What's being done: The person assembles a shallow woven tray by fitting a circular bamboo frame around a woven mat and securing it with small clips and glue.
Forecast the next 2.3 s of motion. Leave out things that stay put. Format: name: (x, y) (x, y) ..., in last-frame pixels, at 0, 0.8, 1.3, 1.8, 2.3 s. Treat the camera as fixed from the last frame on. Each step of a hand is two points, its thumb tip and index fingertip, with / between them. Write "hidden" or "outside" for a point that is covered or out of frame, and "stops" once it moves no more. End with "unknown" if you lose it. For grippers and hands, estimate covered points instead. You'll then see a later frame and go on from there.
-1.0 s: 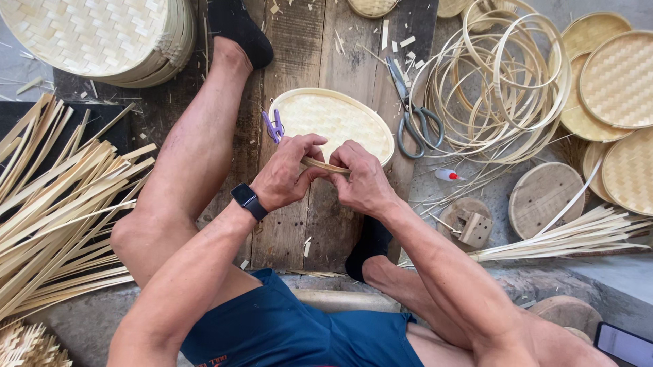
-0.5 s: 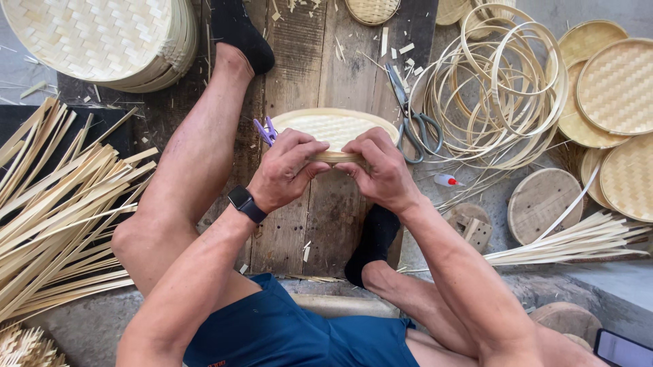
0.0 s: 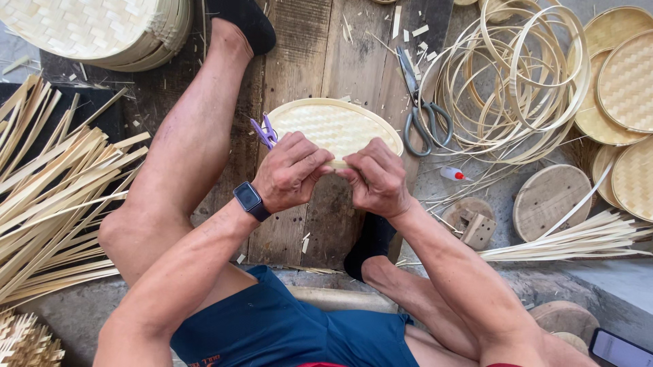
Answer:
purple clip: (265, 133) (277, 119) (277, 119) (278, 121) (307, 123)
left hand: (329, 168)/(329, 157) (277, 157)/(275, 148) (283, 157)/(279, 151) (282, 158)/(278, 145) (285, 155)/(279, 144)
right hand: (338, 171)/(351, 165) (287, 181)/(289, 179) (298, 168)/(305, 169) (293, 134)/(273, 111) (309, 145)/(310, 100)

